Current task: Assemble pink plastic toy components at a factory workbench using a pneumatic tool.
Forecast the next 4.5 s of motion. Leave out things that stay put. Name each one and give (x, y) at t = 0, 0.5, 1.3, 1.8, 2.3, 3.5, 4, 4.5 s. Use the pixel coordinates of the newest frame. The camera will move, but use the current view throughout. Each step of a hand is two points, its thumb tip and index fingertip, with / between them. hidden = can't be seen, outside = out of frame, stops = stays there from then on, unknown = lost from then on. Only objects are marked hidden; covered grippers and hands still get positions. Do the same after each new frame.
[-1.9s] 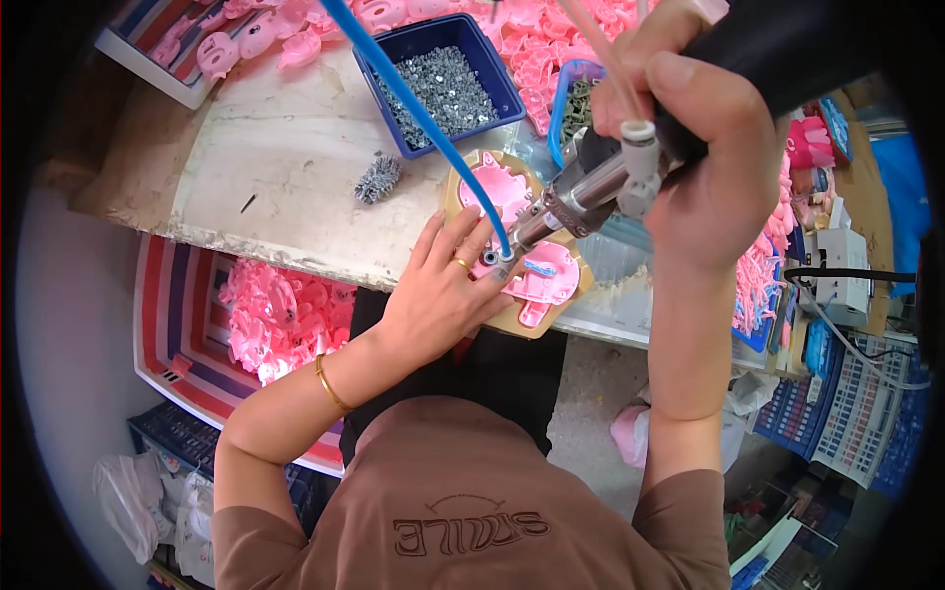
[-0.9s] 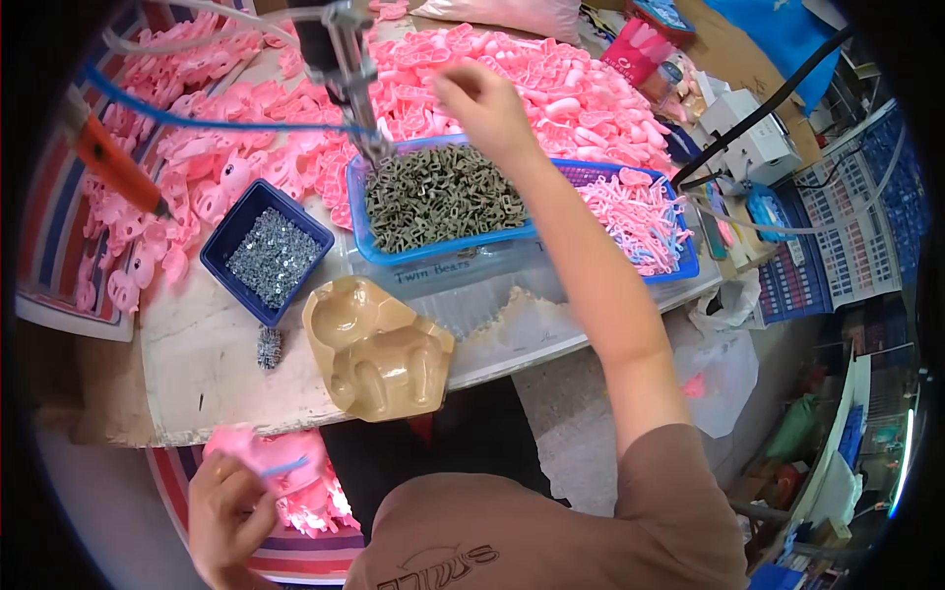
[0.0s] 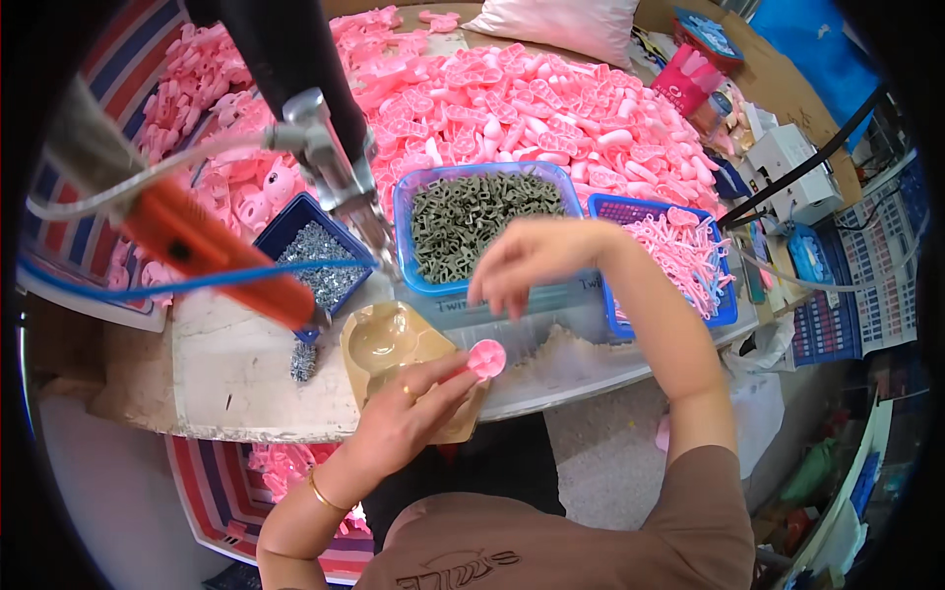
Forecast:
pink toy body shell: hidden hidden hidden (208, 273) (299, 395) (416, 371) stops
small pink toy leg: (486, 358) (440, 404) (453, 422) stops
left hand: (458, 399)/(476, 373) (442, 442)/(443, 421) (302, 376)/(295, 362) (204, 301)/(203, 296) (227, 409)/(246, 394) (438, 409)/(425, 356) (440, 413)/(428, 364) (438, 410)/(433, 361)
right hand: (484, 278)/(474, 286) (508, 112)/(501, 98) (419, 404)/(400, 390) (421, 373)/(412, 365) (354, 413)/(337, 379) (470, 406)/(453, 356) stops

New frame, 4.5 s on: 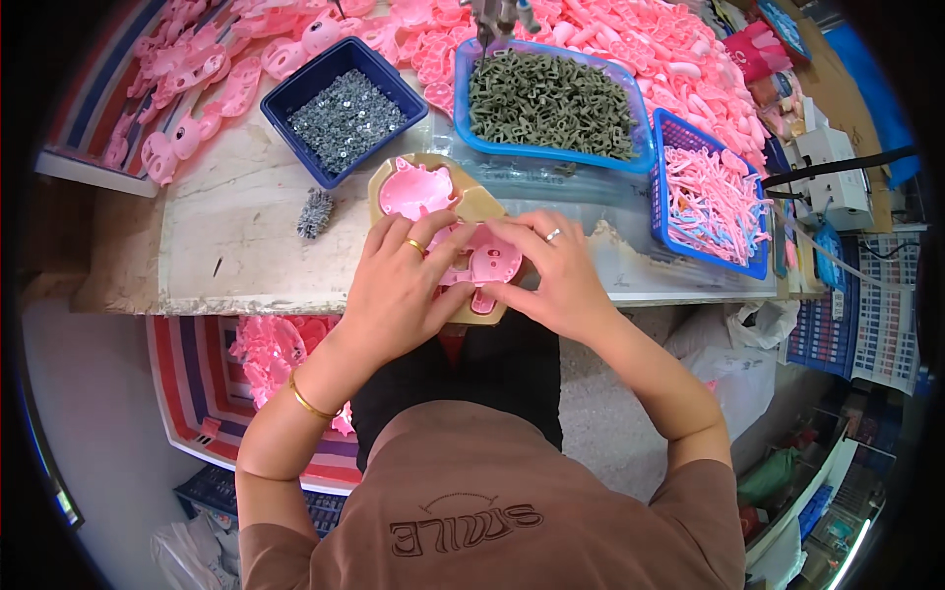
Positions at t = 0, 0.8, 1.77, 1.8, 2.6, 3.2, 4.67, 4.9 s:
small gray-green connector: hidden hidden (590, 126) (589, 125) (524, 214) (515, 235) (484, 245) (473, 259)
thin pink plastic rod: hidden hidden hidden hidden hidden (692, 153) (530, 245) (502, 258)
left hand: (463, 286)/(471, 225) (461, 287)/(478, 227) (465, 283)/(473, 228) (466, 281)/(474, 227) (484, 218)/(487, 209) (472, 224)/(477, 218) (469, 220)/(470, 224) (466, 234)/(469, 236)
right hand: (491, 289)/(489, 225) (493, 290)/(487, 227) (589, 113)/(583, 115) (590, 115)/(583, 118) (569, 220)/(575, 202) (691, 163)/(685, 155) (520, 245)/(514, 240) (504, 266)/(498, 251)

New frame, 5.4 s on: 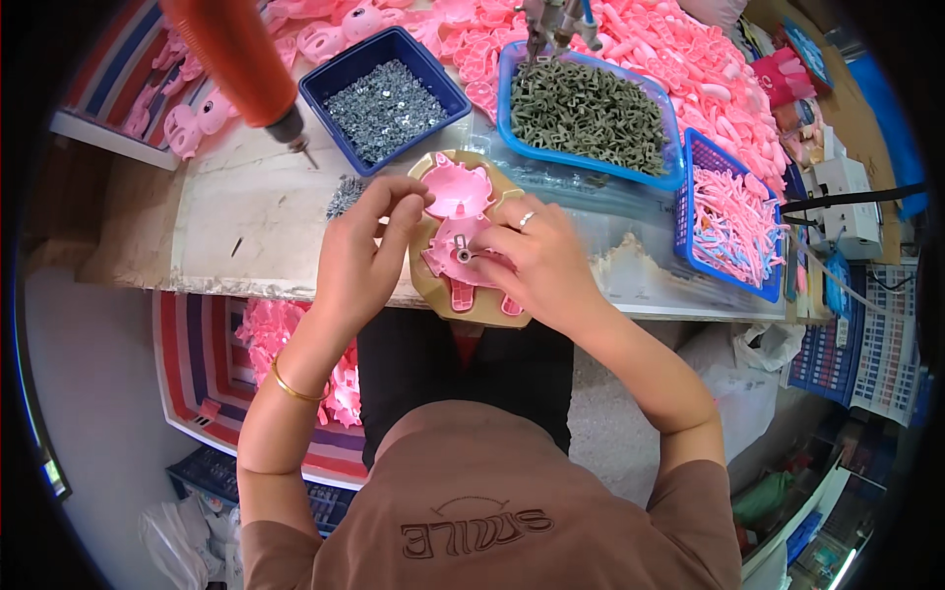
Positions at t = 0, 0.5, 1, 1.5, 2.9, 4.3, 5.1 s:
orange electric screwdriver: (233, 62) (233, 62) (233, 62) (233, 62) outside (614, 120) (510, 67)
left hand: (417, 204)/(422, 194) (445, 284)/(457, 257) (446, 287)/(459, 257) (447, 285)/(456, 255) (407, 145)/(401, 141) (497, 287)/(501, 260) (499, 288)/(501, 257)
right hand: (479, 266)/(478, 246) (476, 263)/(477, 251) (514, 269)/(524, 260) (515, 263)/(525, 259) (398, 45)/(408, 11) (528, 172)/(530, 148) (451, 118)/(473, 45)

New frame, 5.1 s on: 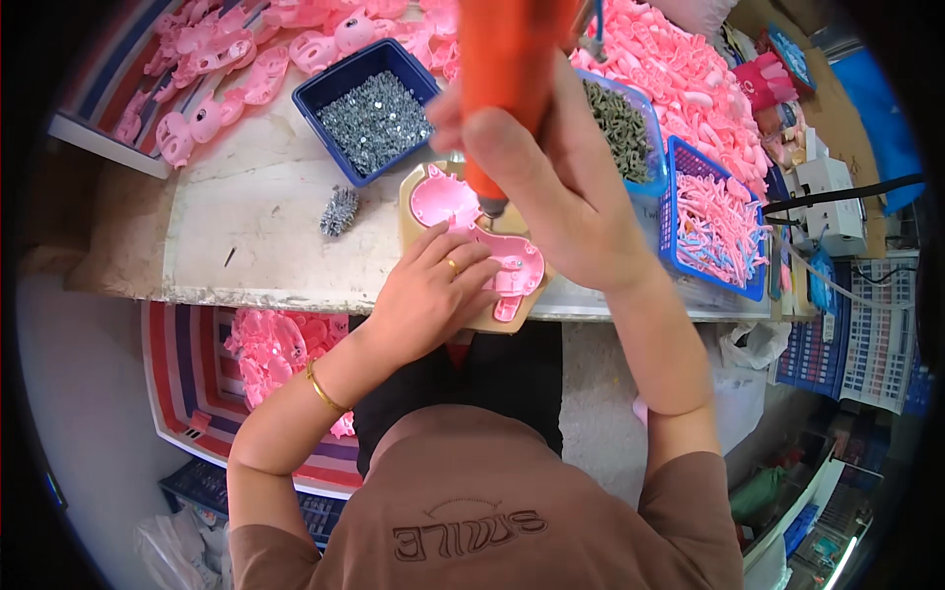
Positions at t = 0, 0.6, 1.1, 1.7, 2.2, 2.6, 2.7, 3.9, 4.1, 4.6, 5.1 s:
black pneumatic screwdriver with blue hose: (591, 29) (575, 4) (594, 102) (615, 27) outside stops
orange electric screwdriver: (509, 81) outside stops
pink toy body shell: (198, 124) (198, 124) (198, 124) (198, 124) (198, 124) (198, 124) (198, 124) (198, 124) (198, 124) (198, 124) (149, 115)
small pink toy leg: hidden hidden hidden hidden hidden hidden (640, 85) (511, 269) (513, 281) (510, 303) (510, 303)
small pink toy leg: hidden hidden hidden hidden hidden hidden hidden (551, 144) (475, 250) (453, 294) (453, 294)
left hand: (491, 294)/(494, 264) (457, 304)/(475, 268) (464, 305)/(480, 262) (458, 301)/(464, 276) (266, 386)/(250, 333) (427, 360)/(448, 307) (458, 337)/(487, 285) (491, 335)/(512, 296) (484, 346)/(509, 315) (253, 154)/(243, 119) (169, 139)/(164, 113)

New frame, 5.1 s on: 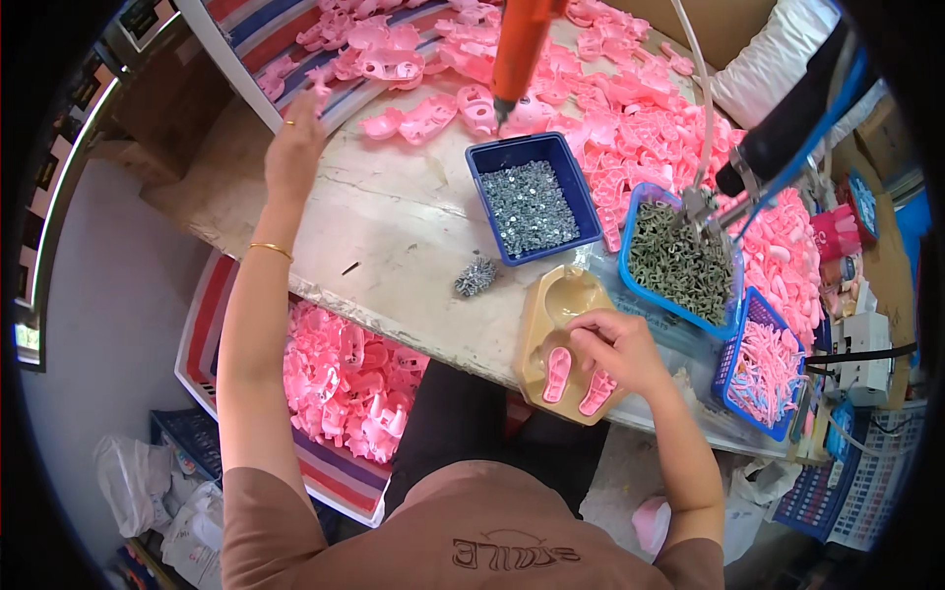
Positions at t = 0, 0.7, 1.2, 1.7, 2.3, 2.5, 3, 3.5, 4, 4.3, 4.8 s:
pink toy body shell: (313, 91) (532, 330) (581, 345) (579, 342) stops
small gray-green connector: hidden hidden hidden hidden hidden hidden hidden (698, 266) (631, 358) (622, 363) (612, 358)
left hand: (320, 125)/(324, 96) (494, 263)/(502, 251) (552, 380)/(575, 329) (579, 403)/(605, 345) (579, 397)/(602, 345) (577, 400)/(600, 348) (575, 402)/(599, 352) (587, 392)/(605, 344) (625, 353)/(622, 345) (619, 353)/(616, 353) (612, 345)/(608, 348)
right hand: (575, 337)/(569, 333) (558, 397)/(553, 346) (596, 405)/(611, 349) (600, 395)/(615, 355) (602, 392)/(610, 359) (680, 318)/(683, 302) (685, 277)/(684, 272) (698, 270)/(692, 270) (648, 370)/(640, 355) (752, 347)/(756, 337) (756, 328)/(751, 324)

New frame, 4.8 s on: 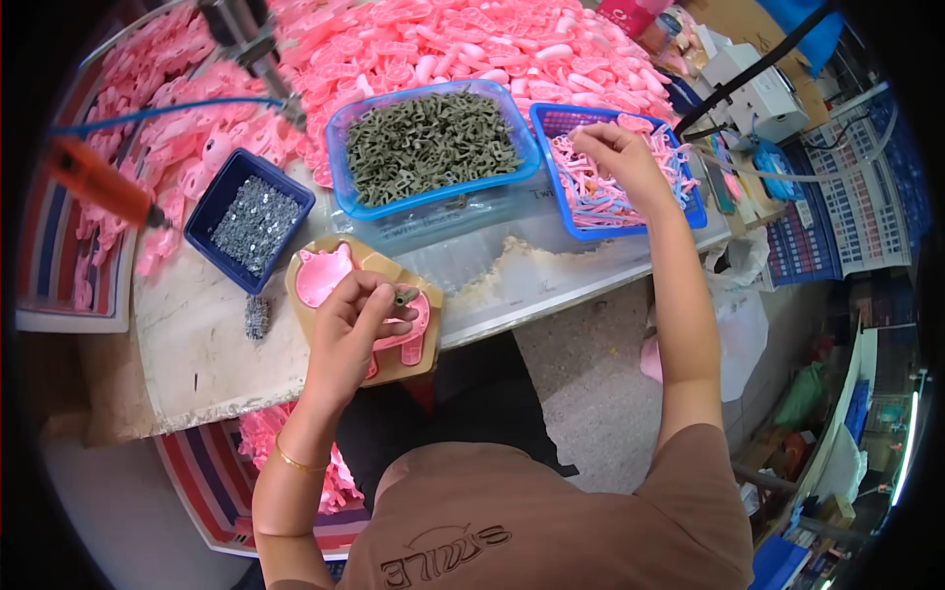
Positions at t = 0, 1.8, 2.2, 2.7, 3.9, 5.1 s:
orange electric screwdriver: (96, 180) (96, 180) (96, 180) (96, 180) (96, 180) (221, 142)
pink toy body shell: (359, 302) (359, 302) (354, 307) (365, 304) (380, 304) (383, 300)
small gray-green connector: (403, 296) (382, 316) (365, 319) (365, 320) hidden (376, 319)
thin pink plastic rod: (579, 139) (385, 319) (368, 325) stops
left hand: (387, 287)/(396, 288) (318, 295)/(323, 289) (324, 325)/(321, 314) (369, 359)/(360, 334) (347, 340)/(335, 311) (287, 240)/(284, 233)
right hand: (575, 140)/(572, 140) (391, 327)/(383, 310) (377, 330)/(371, 315) (382, 330)/(374, 315) (289, 264)/(280, 221) (192, 196)/(197, 133)

